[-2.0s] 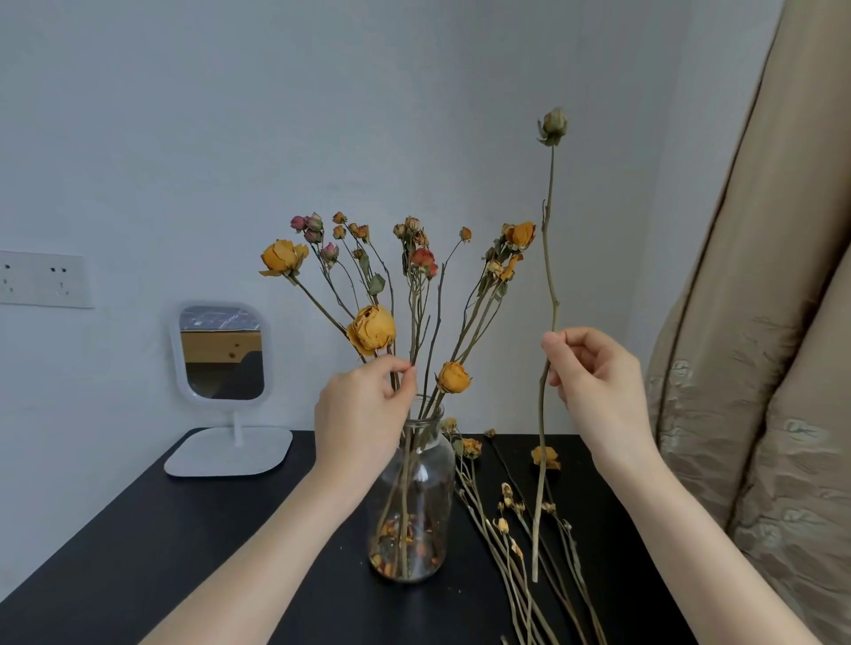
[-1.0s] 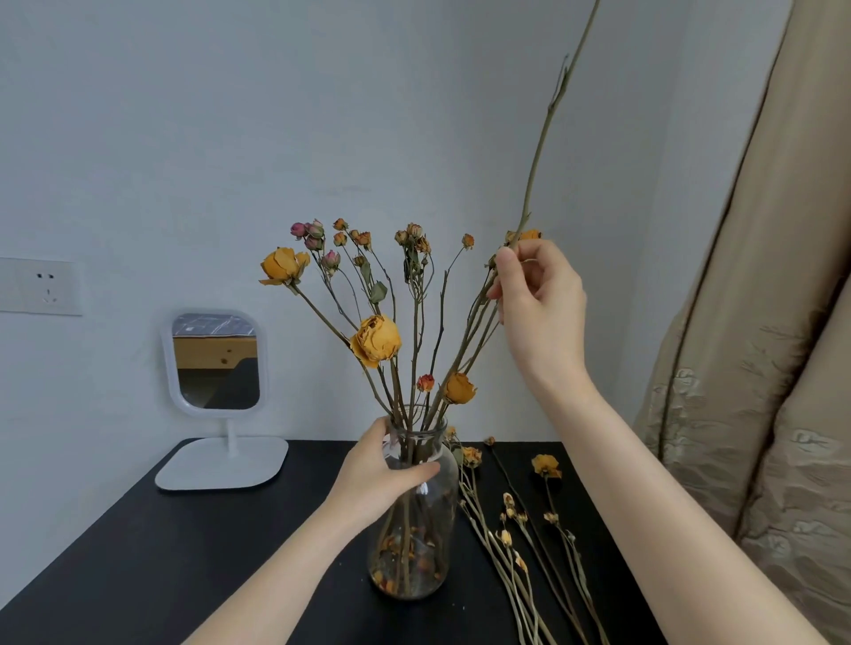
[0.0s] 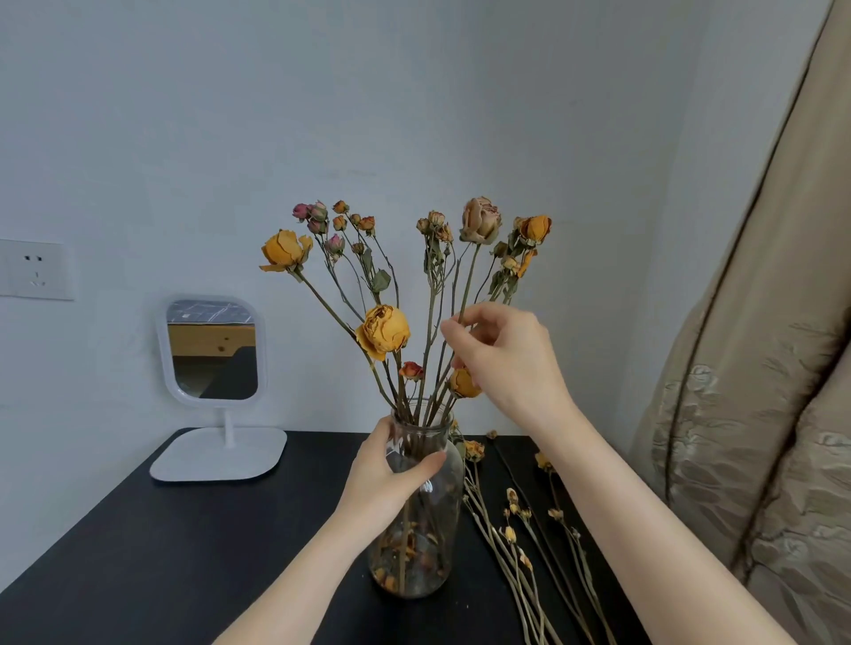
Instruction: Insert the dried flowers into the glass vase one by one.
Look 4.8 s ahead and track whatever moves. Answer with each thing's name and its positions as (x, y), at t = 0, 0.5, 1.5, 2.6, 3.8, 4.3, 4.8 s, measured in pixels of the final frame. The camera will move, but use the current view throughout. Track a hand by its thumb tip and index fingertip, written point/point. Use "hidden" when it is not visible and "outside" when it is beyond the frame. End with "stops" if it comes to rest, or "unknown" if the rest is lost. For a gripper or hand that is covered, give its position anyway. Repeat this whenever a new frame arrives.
large pale beige dried rose: (460, 319) (469, 338) (448, 353) stops
short peach dried rosebud: (516, 555) (516, 555) (516, 555) (516, 555) (530, 557) (528, 535) (495, 478)
forked dried stem with tiny orange bud: (536, 596) (536, 596) (536, 596) (536, 596) (582, 602) (594, 566) (592, 502)
left hand: (448, 452)/(425, 419) (448, 449)/(423, 416) (515, 574)/(514, 524) (509, 577)/(500, 603) (550, 551)/(522, 563) (529, 535)/(522, 559) (501, 492)/(506, 493)
right hand: (446, 314)/(444, 328) (453, 335)/(448, 351) (560, 462)/(558, 453) (510, 559)/(528, 575) (550, 535)/(553, 558) (565, 509)/(564, 521) (579, 440)/(572, 457)

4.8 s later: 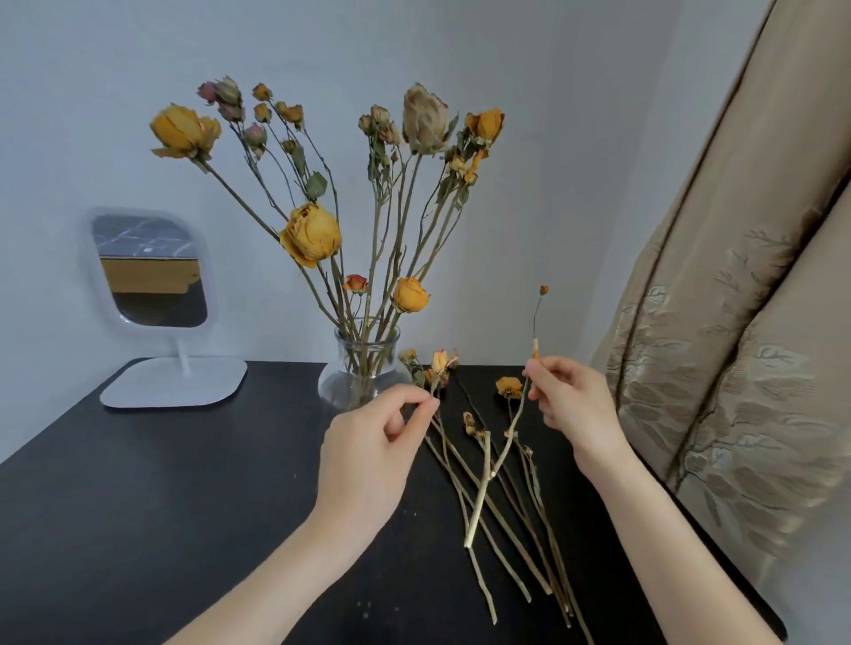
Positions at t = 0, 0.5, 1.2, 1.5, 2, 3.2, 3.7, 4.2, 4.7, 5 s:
short peach dried rosebud: (433, 392) (279, 223) (400, 281) (381, 317) (376, 332) (359, 325) stops
forked dried stem with tiny orange bud: (520, 410) (484, 399) (484, 405) (485, 405) (483, 402) (504, 277) (504, 81) (390, 201) (375, 267) (373, 275)
left hand: (437, 405)/(443, 407) (325, 250)/(336, 245) (406, 302)/(407, 288) (387, 320)/(388, 319) (375, 323)/(374, 327) (378, 364)/(340, 352) (403, 360)/(377, 335) (391, 361)/(369, 334) stops
right hand: (528, 360)/(519, 376) (491, 346)/(481, 363) (488, 355)/(479, 371) (488, 355)/(480, 369) (487, 355)/(478, 369) (522, 225)/(511, 241) (529, 31)/(522, 39) (386, 154)/(385, 155) (372, 243)/(375, 255) (360, 235)/(373, 256)

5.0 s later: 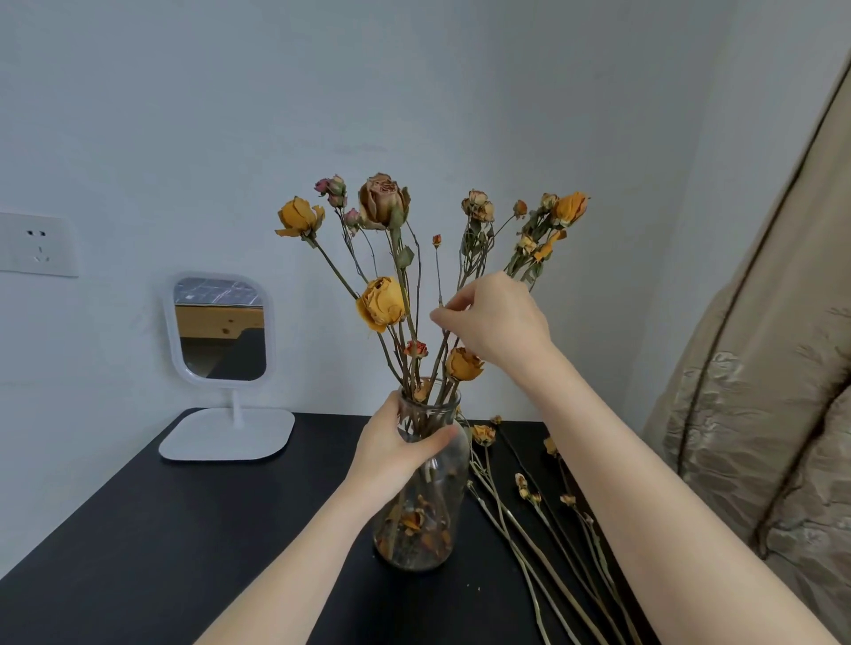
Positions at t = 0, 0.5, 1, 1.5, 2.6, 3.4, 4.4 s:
forked dried stem with tiny orange bud: (443, 339) (439, 360) (438, 360) (439, 366) (428, 357) stops
dark red dried rosebud: (520, 559) (520, 559) (520, 559) (520, 559) (520, 559) (518, 563) (581, 506)
left hand: (460, 423)/(436, 397) (459, 424)/(435, 395) (459, 422)/(433, 395) (461, 424)/(434, 396) (522, 558)/(509, 560) (491, 527)/(489, 532) (519, 509)/(515, 532)
right hand: (435, 303)/(444, 321) (429, 322)/(441, 333) (453, 323)/(461, 321) (446, 344)/(459, 333) (575, 540)/(581, 550) (520, 546)/(525, 558) (582, 486)/(579, 496)

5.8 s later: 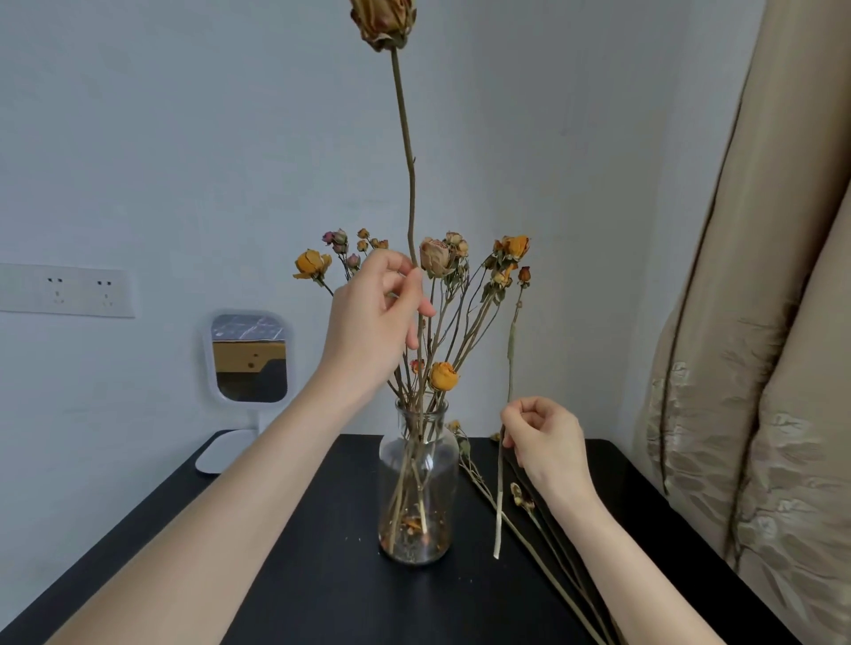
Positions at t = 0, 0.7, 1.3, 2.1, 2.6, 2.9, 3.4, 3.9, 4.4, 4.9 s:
yellow-orange dried rose with red edges: (412, 246) (395, 237) (417, 306) (424, 353) (382, 358) stops
dark red dried rosebud: (507, 415) (508, 417) (501, 421) (500, 422) (517, 404) (535, 353) (480, 324) (443, 347) (430, 333) (421, 344)
left hand: (415, 267)/(422, 273) (402, 253)/(408, 261) (420, 321)/(420, 324) (431, 338)/(426, 365) (423, 434)/(384, 408) (449, 424)/(419, 407) (435, 428)/(415, 406) (435, 429)/(412, 405) stops
right hand: (503, 407)/(498, 415) (504, 412)/(499, 420) (498, 416)/(495, 424) (496, 417)/(494, 425) (514, 405)/(509, 409) (528, 358)/(522, 362) (468, 333)/(464, 333) (427, 361)/(428, 361) (423, 322)/(428, 312) (412, 333)/(419, 341)

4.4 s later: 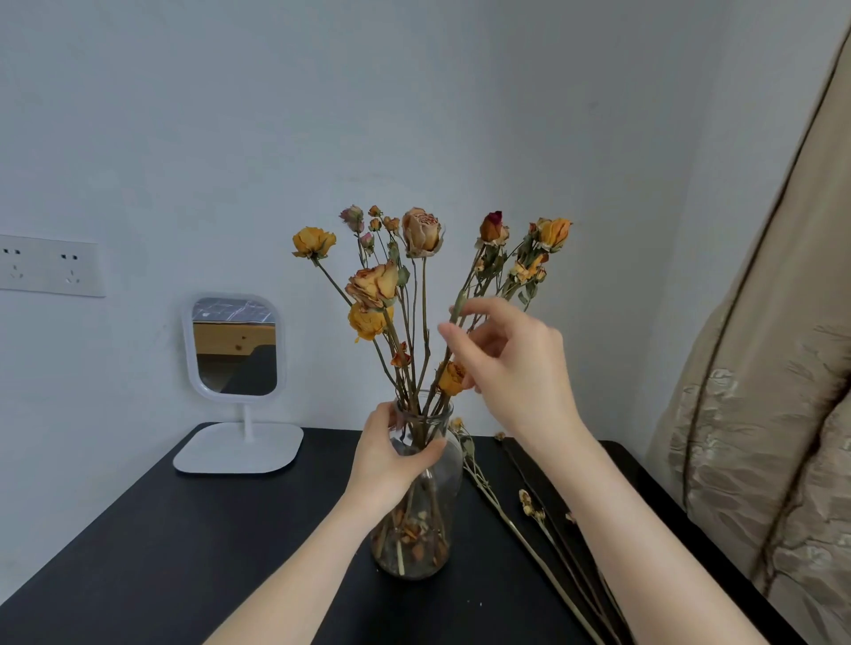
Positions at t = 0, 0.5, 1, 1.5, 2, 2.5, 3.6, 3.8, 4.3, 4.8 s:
dark red dried rosebud: (452, 332) (437, 343) (441, 369) (425, 387) (408, 389) stops
long leafy dried stem with pale yellow flowers: (512, 528) (512, 528) (512, 528) (512, 528) (512, 528) (512, 528) (506, 542) (507, 528) (534, 479) (545, 446)
dried stem with cluster of small yellow buds: (561, 556) (561, 556) (561, 556) (561, 556) (561, 556) (561, 556) (584, 573) (585, 554) (591, 531) (568, 507)
left hand: (445, 437)/(418, 407) (445, 437)/(415, 405) (445, 436)/(416, 407) (442, 439)/(420, 414) (435, 440)/(409, 398) (513, 561)/(504, 581) (508, 514)/(502, 525) (514, 503)/(508, 522) (546, 471)/(554, 484) (573, 452)/(580, 475)
right hand: (444, 319)/(449, 306) (427, 329)/(434, 338) (420, 346)/(430, 358) (411, 363)/(425, 363) (448, 402)/(447, 390) (571, 513)/(574, 504) (553, 543)/(560, 549) (553, 519)/(560, 534) (574, 462)/(571, 478) (554, 435)/(550, 452)

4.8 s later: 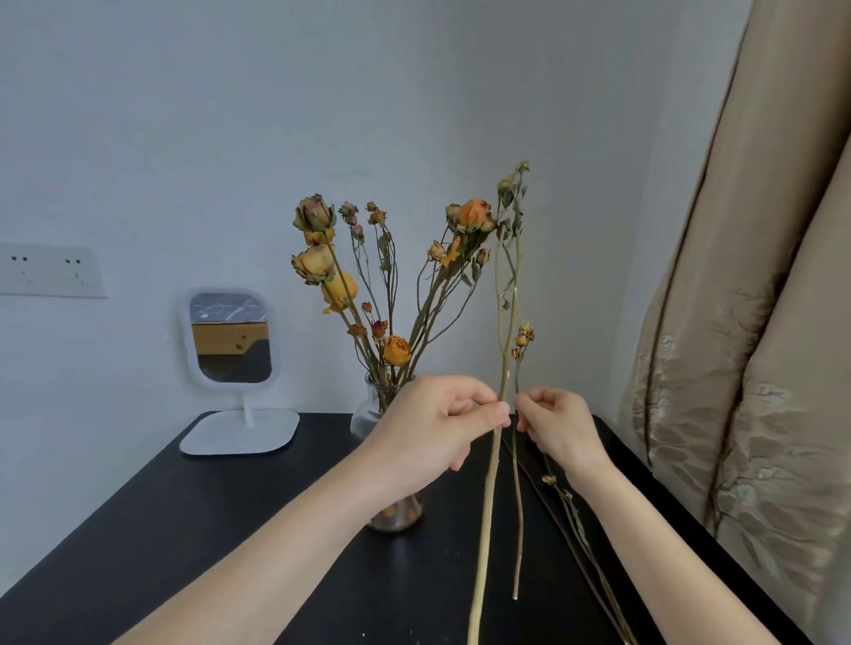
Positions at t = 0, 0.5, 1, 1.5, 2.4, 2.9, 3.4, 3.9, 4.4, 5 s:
long leafy dried stem with pale yellow flowers: (501, 406) (543, 385) (352, 129) (368, 194) (384, 231) (388, 242) (397, 281) (397, 306) (394, 302) (379, 308)
dried stem with cluster of small yellow buds: (516, 452) (539, 441) (493, 338) (468, 349) (462, 366) (471, 371) (470, 378) (463, 382) (455, 381) (432, 279)
left hand: (507, 398)/(514, 418) (550, 389)/(552, 403) (356, 124)/(372, 128) (369, 184)/(371, 188) (396, 220)/(398, 246) (395, 219)/(399, 252) (407, 263)/(398, 280) (414, 294)/(386, 313) (404, 269)/(389, 296) (404, 417)/(365, 378)
right hand: (514, 399)/(511, 413) (543, 384)/(536, 399) (505, 292)/(496, 302) (477, 308)/(470, 318) (467, 336)/(462, 342) (477, 343)/(473, 349) (476, 352)/(471, 359) (471, 358)/(466, 363) (465, 357)/(461, 363) (462, 274)/(462, 277)

